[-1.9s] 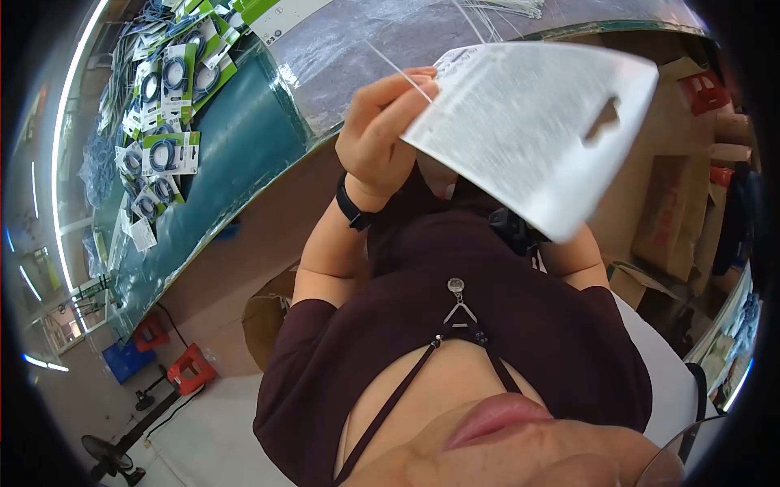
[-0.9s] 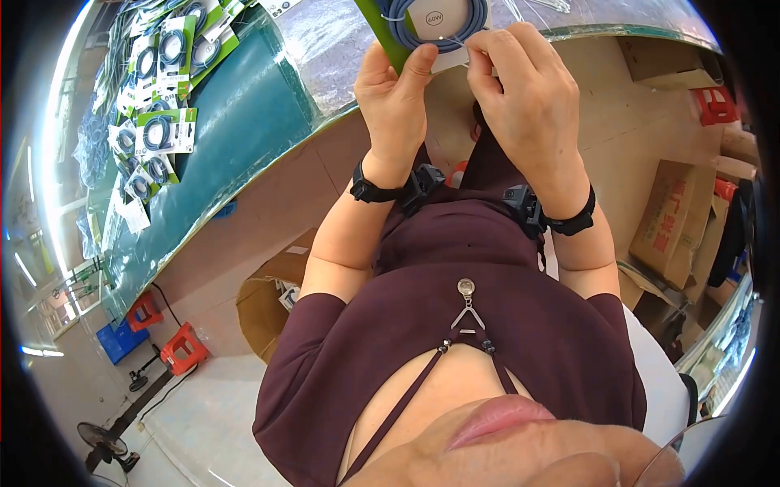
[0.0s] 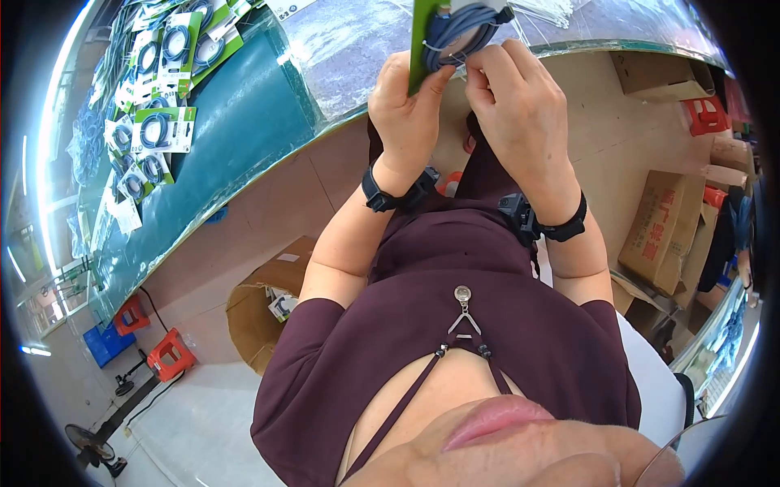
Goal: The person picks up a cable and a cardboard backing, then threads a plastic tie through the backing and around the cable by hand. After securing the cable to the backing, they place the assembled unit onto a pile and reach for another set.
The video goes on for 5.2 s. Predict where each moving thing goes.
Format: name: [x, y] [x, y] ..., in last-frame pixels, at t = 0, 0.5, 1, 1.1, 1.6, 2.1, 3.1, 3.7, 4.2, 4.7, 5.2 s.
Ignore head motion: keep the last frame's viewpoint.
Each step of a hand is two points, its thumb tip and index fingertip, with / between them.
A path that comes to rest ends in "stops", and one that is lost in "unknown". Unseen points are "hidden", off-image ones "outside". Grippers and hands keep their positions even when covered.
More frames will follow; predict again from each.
green and white card with blue cable attached: [448, 27] [471, 32] [473, 52] [475, 58] [480, 62] [443, 39] hidden hidden hidden hidden hidden
green and white cardboard backing: hidden hidden hidden hidden hidden hidden outside [379, 62] stops
white plastic tie: [453, 58] [465, 80] [474, 100] [474, 104] [481, 101] hidden hidden hidden hidden hidden hidden
left hand: [445, 70]/[431, 58] [453, 77]/[439, 63] [446, 80]/[450, 56] [451, 87]/[454, 61] [461, 101]/[458, 71] [428, 73]/[429, 56] [349, 2]/outside [385, 97]/[375, 62] [384, 86]/[371, 53] unknown
right hand: [480, 68]/[484, 66] [474, 67]/[477, 62] [494, 74]/[500, 48] [485, 83]/[496, 52] [490, 82]/[499, 55] [468, 77]/[466, 62] [479, 50]/[473, 45] outside outside outside outside

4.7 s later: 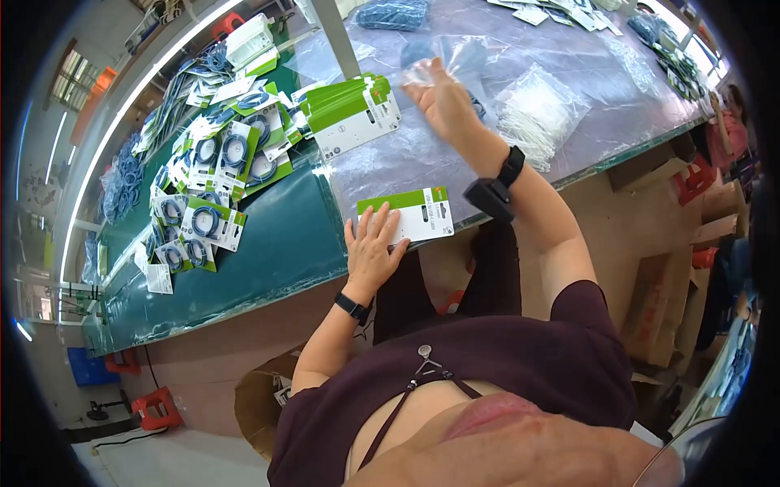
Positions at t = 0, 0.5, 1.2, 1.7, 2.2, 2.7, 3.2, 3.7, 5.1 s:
green and white cardboard backing: [406, 218] [406, 218] [406, 218] [406, 218] [406, 218] [406, 218] [406, 218] [415, 232] [411, 244]
coiled blue cable: hidden hidden hidden hidden [453, 123] [463, 134] [455, 176] [434, 228] [421, 238]
clear plastic bag of blue cables: [446, 75] [441, 91] [447, 99] [442, 102] [431, 110] [426, 139] stops
right hand: [428, 65]/[412, 68] [433, 19]/[438, 22] [439, 42]/[451, 47] unknown

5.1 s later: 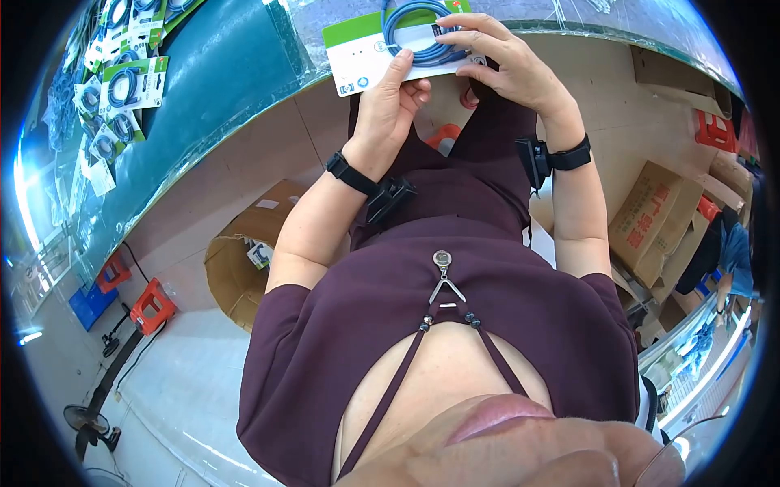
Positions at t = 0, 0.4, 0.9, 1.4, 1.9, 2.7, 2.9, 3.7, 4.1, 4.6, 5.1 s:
green and white cardboard backing: [400, 46] [401, 47] [405, 45] [406, 49] [412, 50] [431, 70] [426, 65] [440, 50] [448, 51] [473, 24] outside
coiled blue cable: [418, 32] [419, 31] [420, 31] [398, 30] [424, 34] [434, 61] [430, 54] [445, 38] [450, 38] [471, 11] outside
white plastic tie: hidden hidden hidden hidden hidden hidden hidden hidden hidden outside [547, 33]
left hand: [403, 52]/[409, 51] [403, 52]/[409, 51] [408, 55]/[413, 55] [409, 57]/[418, 55] [411, 67]/[428, 62] [429, 84]/[436, 67] [419, 77]/[426, 60] [428, 57]/[430, 38] [430, 54]/[436, 40] [442, 28]/[452, 25] outside/[467, 6]
right hand: [459, 62]/[442, 40] [473, 55]/[449, 29] [478, 70]/[472, 59] [484, 82]/[472, 73] [452, 59]/[431, 42] [450, 88]/[454, 82] [444, 87]/[451, 82] [566, 5]/outside outside outside [565, 46]/[563, 35]

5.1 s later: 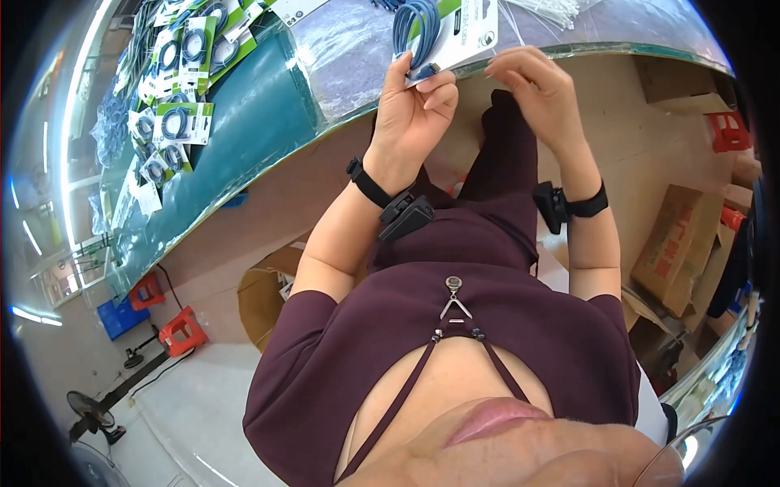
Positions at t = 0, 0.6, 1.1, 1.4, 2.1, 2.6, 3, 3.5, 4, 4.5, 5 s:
green and white cardboard backing: [448, 30] [448, 49] [457, 74] [435, 58] [398, 61] [394, 61] [403, 63] [441, 64] [462, 57] [439, 62] [443, 75]
coiled blue cable: [417, 32] [400, 40] [434, 66] [405, 56] hidden hidden hidden [401, 52] [426, 55] [423, 50] [446, 68]
white plastic tie: [487, 63] [481, 106] [464, 103] [453, 102] [430, 100] [433, 105] [431, 105] [423, 99] [441, 84] [444, 109] [450, 123]
left hand: [403, 53]/[419, 58] [397, 63]/[416, 66] [436, 92]/[448, 86] [403, 74]/[414, 73] [401, 83]/[413, 85] [398, 82]/[410, 79] [395, 84]/[412, 81] [396, 81]/[428, 77] [426, 84]/[452, 80] [425, 80]/[432, 69] [433, 93]/[437, 82]
right hand: [508, 70]/[500, 61] [461, 106]/[477, 92] [473, 70]/[482, 53] [468, 128]/[461, 109] [465, 105]/[469, 104] [455, 111]/[460, 112] [457, 111]/[461, 115] [452, 113]/[454, 106] [482, 102]/[481, 87] [493, 130]/[487, 112] [463, 108]/[451, 93]

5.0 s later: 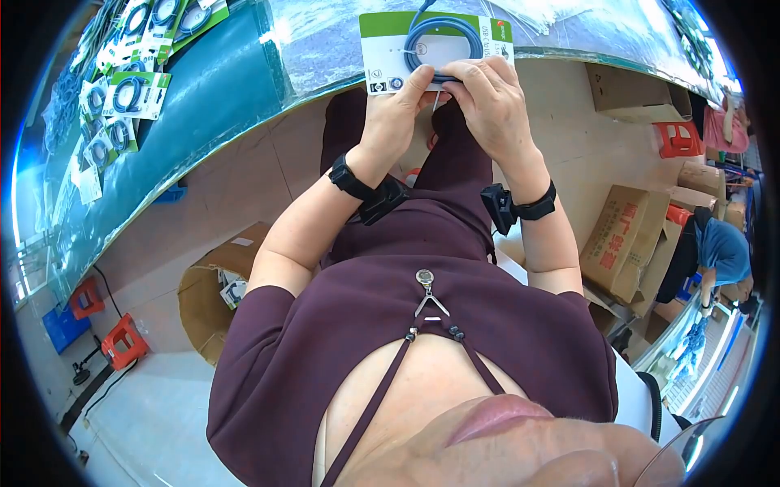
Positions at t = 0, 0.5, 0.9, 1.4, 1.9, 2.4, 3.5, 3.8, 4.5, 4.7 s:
green and white cardboard backing: [438, 54] [449, 56] [495, 89] [502, 84] [518, 128] [511, 136] [439, 42] stops
coiled blue cable: [442, 47] [462, 58] [536, 94] [541, 98] hidden hidden [463, 67] [454, 52] stops
white plastic tie: [436, 100] hidden hidden hidden hidden hidden [481, 101] [467, 82] [462, 64] [463, 65]
left hand: [426, 69]/[428, 60] [440, 83]/[438, 67] [461, 101]/[475, 75] [471, 95]/[485, 68] [475, 115]/[492, 96] [467, 120]/[481, 97] [435, 72]/[432, 52] [437, 66]/[431, 46] [438, 72]/[424, 44] [439, 74]/[425, 45]
right hand: [452, 87]/[446, 70] [456, 99]/[456, 91] [455, 107]/[463, 90] [456, 107]/[468, 79] [442, 162]/[425, 146] [447, 157]/[429, 144] [504, 111]/[503, 99] [483, 70]/[490, 64] [478, 75]/[481, 68] [476, 74]/[478, 66]

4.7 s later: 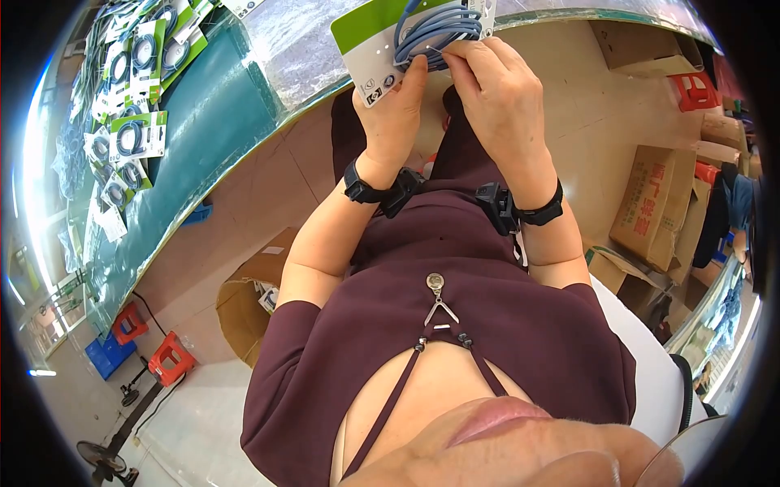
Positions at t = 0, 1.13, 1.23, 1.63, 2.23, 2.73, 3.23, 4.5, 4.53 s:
green and white cardboard backing: [413, 34] [418, 38] [412, 36] [421, 38] [402, 35] [440, 48] [439, 46] [434, 67] [435, 68]
coiled blue cable: [436, 35] [443, 38] [438, 36] [446, 37] [411, 35] [444, 46] [445, 43] [445, 64] [448, 65]
white plastic tie: [439, 50] [435, 53] [436, 52] [432, 57] [421, 62] [451, 77] [452, 73] [450, 91] [453, 92]
white plastic tie: hidden hidden hidden hidden hidden hidden [401, 60] [418, 77] [421, 79]
left hand: [420, 63]/[398, 35] [427, 62]/[417, 58] [425, 61]/[414, 57] [429, 63]/[419, 59] [401, 55]/[395, 40] [431, 68]/[430, 50] [433, 69]/[429, 49] [427, 83]/[429, 67] [431, 85]/[432, 69]
right hand: [456, 57]/[455, 48] [455, 58]/[456, 51] [457, 58]/[457, 51] [450, 59]/[450, 51] [532, 39]/[533, 34] [455, 64]/[455, 40] [464, 60]/[459, 42] [469, 61]/[467, 39] [470, 56]/[469, 34]

